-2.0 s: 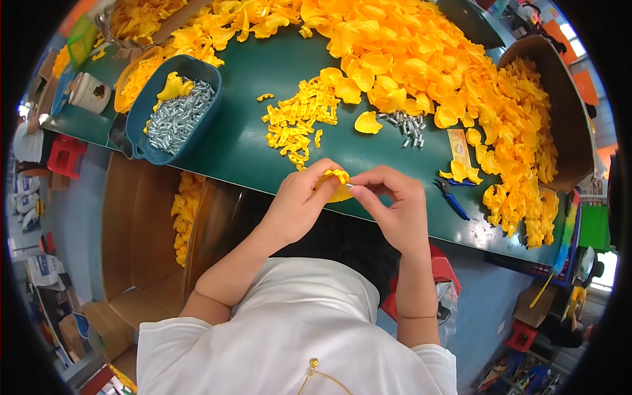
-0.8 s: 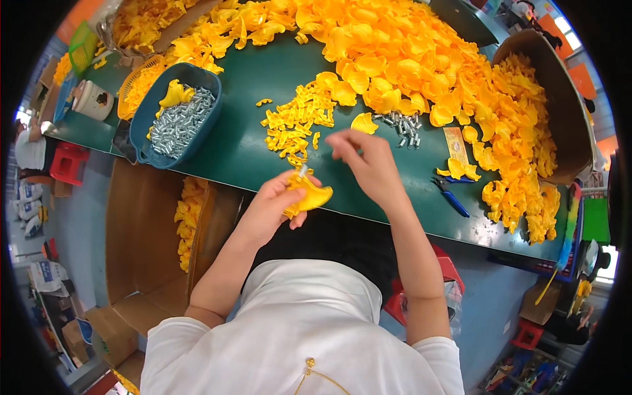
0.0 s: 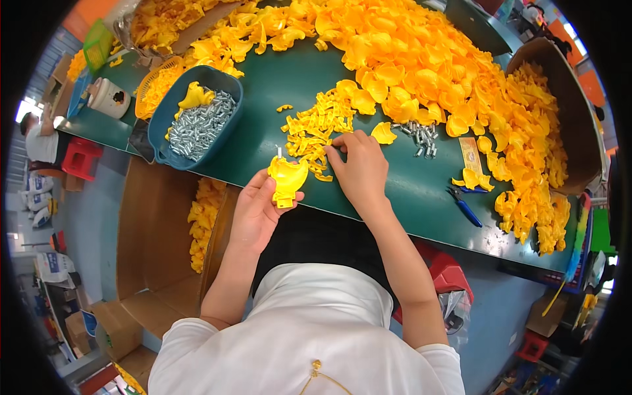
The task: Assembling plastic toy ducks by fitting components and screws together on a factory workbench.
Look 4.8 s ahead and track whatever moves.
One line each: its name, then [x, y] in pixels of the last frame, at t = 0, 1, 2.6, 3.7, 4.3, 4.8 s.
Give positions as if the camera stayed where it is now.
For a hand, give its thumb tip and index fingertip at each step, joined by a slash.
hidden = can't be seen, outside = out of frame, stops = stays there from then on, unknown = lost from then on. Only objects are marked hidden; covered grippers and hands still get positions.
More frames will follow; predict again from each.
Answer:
yellow duck half shell: [287, 181] [328, 133] [316, 179] [363, 193] [374, 196] [372, 200]
silver metal pin: [279, 152] [340, 122] [344, 183] hidden hidden [386, 219]
left hand: [270, 176]/[284, 167] [326, 152]/[319, 126] [317, 179]/[321, 155] [360, 200]/[363, 177] [378, 217]/[371, 190] [373, 220]/[372, 186]
right hand: [334, 149]/[340, 149] [381, 165]/[383, 162] [388, 88]/[382, 74] [379, 193]/[381, 183] [389, 195]/[396, 191] [389, 212]/[390, 189]

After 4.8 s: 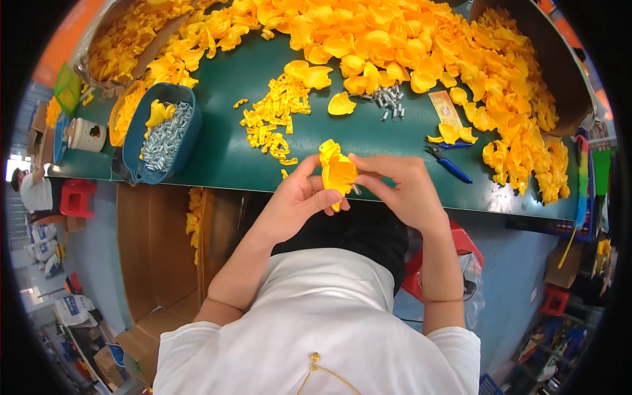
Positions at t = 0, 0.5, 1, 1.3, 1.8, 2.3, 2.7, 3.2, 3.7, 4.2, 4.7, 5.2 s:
yellow duck half shell: [338, 173] [342, 179] [344, 197] [355, 221] [350, 193] [346, 170] [333, 178] [343, 188] [345, 190] [344, 193] [346, 185] [346, 186]
silver metal pin: [357, 190] [367, 193] [367, 194] [368, 194] [335, 166] [324, 162] [320, 170] [342, 199] [344, 200] [345, 201] [325, 173] [322, 171]
yellow duck half shell: hidden hidden hidden hidden hidden hidden [383, 178] [367, 188] stops
left hand: [340, 193]/[337, 159] [342, 199]/[344, 162] [307, 163]/[355, 189] [338, 194]/[369, 206] [321, 184]/[352, 168] [344, 192]/[349, 142] [339, 204]/[333, 144] [353, 223]/[351, 152] [357, 227]/[356, 155] [350, 225]/[352, 157] [338, 190]/[341, 153] [339, 190]/[344, 159]
right hand: [358, 182]/[355, 158] [370, 182]/[360, 161] [368, 193]/[356, 175] [415, 168]/[407, 157] [484, 94]/[490, 79] [454, 79]/[467, 63] [381, 191]/[386, 156] [357, 199]/[362, 166] [364, 197]/[368, 167] [357, 200]/[361, 170] [342, 209]/[368, 156] [344, 210]/[363, 170]

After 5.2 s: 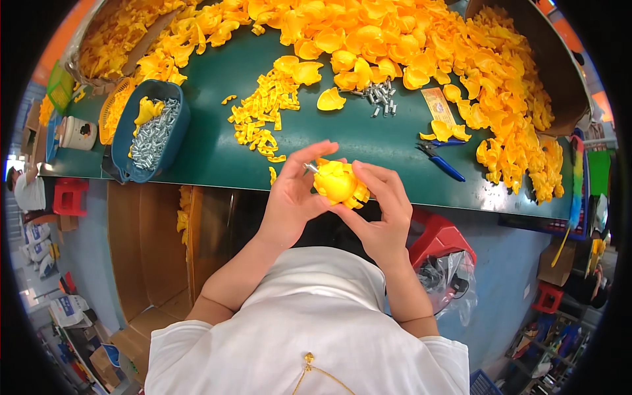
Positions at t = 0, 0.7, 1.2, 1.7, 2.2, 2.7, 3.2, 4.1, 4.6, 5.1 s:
yellow duck half shell: [336, 183] [337, 185] [334, 182] [331, 203] [343, 198] [331, 194] [200, 205] hidden hidden hidden
silver metal pin: [311, 168] [316, 163] [318, 155] [299, 185] [318, 176] [360, 197] hidden hidden hidden hidden
yellow duck half shell: [357, 188] [356, 188] [349, 182] [340, 189] [348, 180] [340, 181] [208, 200] hidden hidden hidden
yellow duck half shell: [307, 73] [307, 73] [307, 73] [307, 73] [307, 73] [307, 73] [307, 73] [307, 73] [309, 95] [301, 148]
left hand: [329, 188]/[334, 155] [342, 198]/[319, 156] [339, 188]/[321, 156] [336, 213]/[337, 175] [304, 196]/[327, 150] [330, 193]/[335, 177] [166, 173]/[189, 188] [300, 68]/[294, 62] [307, 87]/[300, 88] [308, 137]/[302, 131]
right hand: [334, 208]/[354, 167] [356, 202]/[359, 168] [350, 203]/[351, 166] [336, 223]/[357, 194] [343, 220]/[366, 189] [335, 208]/[345, 181] [311, 186]/[311, 165] [345, 131]/[345, 123] [362, 100]/[365, 93] [344, 163]/[342, 154]

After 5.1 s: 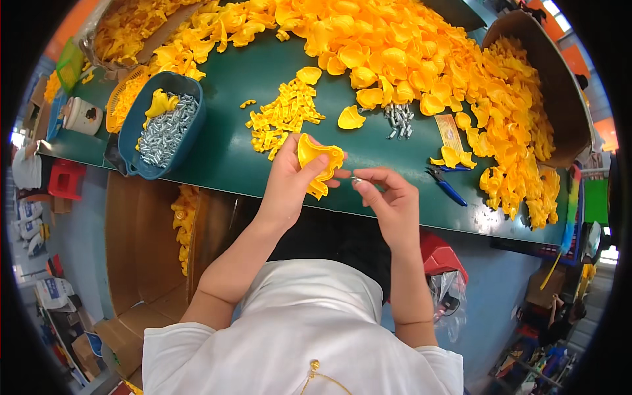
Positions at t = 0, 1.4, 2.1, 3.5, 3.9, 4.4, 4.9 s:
yellow duck half shell: [319, 164] [417, 147] stops
silver metal pin: [357, 182] [379, 190] [376, 184] [337, 189] [335, 197] [353, 218] [347, 224]
yellow duck half shell: hidden hidden hidden [321, 197] [321, 204] [331, 230] [320, 233]
left hand: [327, 155]/[321, 147] [229, 5]/[219, 11] [260, 25]/[259, 26] [319, 185]/[324, 176] [318, 192]/[321, 186] [338, 228]/[336, 215] [329, 235]/[326, 222]
right hand: [360, 183]/[358, 174] [378, 195]/[382, 190] [378, 189]/[379, 186] [343, 194]/[342, 186] [336, 198]/[337, 191] [353, 225]/[358, 215] [348, 230]/[354, 224]

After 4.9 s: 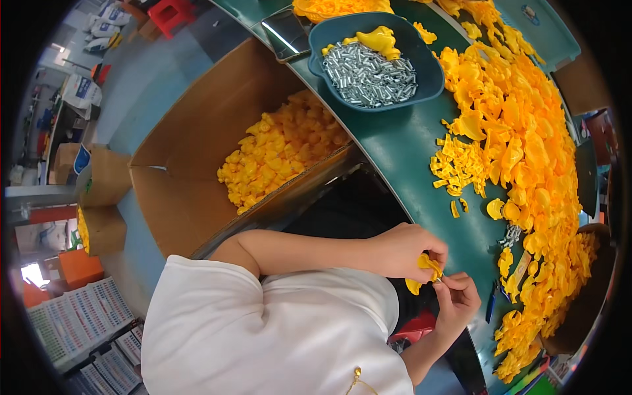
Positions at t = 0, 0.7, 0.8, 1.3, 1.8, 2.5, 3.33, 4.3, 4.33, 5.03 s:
silver metal pin: [438, 279] [433, 256] [433, 252] [428, 233] [428, 239] [456, 229] [460, 228] hidden hidden hidden
yellow duck half shell: [423, 273] [412, 259] [415, 245] [412, 216] [416, 219] [433, 229] [442, 235] [475, 240] stops
small yellow plastic clip: [464, 204] [464, 204] [464, 204] [462, 207] [464, 227] [452, 246] hidden hidden hidden hidden
assembled yellow duck body: hidden hidden hidden hidden hidden hidden hidden [268, 122] [267, 123] [315, 167]
left hand: [428, 280]/[433, 268] [420, 268]/[428, 257] [425, 256]/[437, 238] [417, 219]/[429, 206] [425, 223]/[433, 213] [444, 248]/[446, 217] [436, 265]/[439, 220] [273, 131]/[260, 125] [273, 131]/[260, 126] [286, 178]/[319, 156]
right hand: [435, 284]/[444, 284] [430, 267]/[434, 264] [441, 257]/[441, 254] [465, 217]/[469, 212] [460, 236]/[471, 224] [445, 253]/[455, 254] [437, 257]/[452, 245] [477, 268]/[488, 269] [477, 268]/[489, 269] [310, 205]/[343, 146]

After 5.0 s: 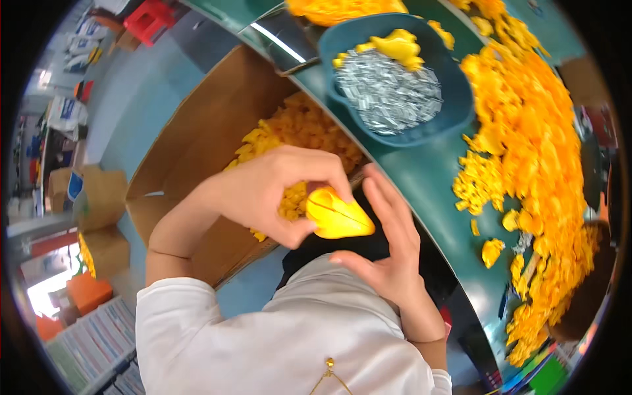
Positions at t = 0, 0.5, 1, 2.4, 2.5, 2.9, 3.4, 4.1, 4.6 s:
silver metal pin: hidden [503, 245] [503, 245] [503, 245] [503, 245] [503, 245] [493, 251] [476, 260] hidden
yellow duck half shell: [492, 253] [492, 253] [492, 253] [492, 253] [492, 253] [492, 253] [476, 244] [459, 245] [474, 258]
assembled yellow duck body: [338, 214] [467, 275] [475, 294] [461, 287] [459, 289] [291, 193] hidden hidden hidden
left hand: [307, 229]/[341, 201] [451, 282]/[491, 263] [461, 315]/[494, 280] [455, 299]/[473, 267] [452, 304]/[473, 275] [292, 200]/[307, 163] [464, 260]/[475, 229] [464, 224]/[472, 228] [471, 266]/[480, 239]
right hand: [335, 251]/[367, 187] [452, 302]/[488, 274] [464, 310]/[488, 285] [438, 301]/[471, 286] [437, 304]/[470, 291] [473, 273]/[483, 263] [483, 250]/[499, 235] [494, 205]/[500, 201] [487, 269]/[495, 269]

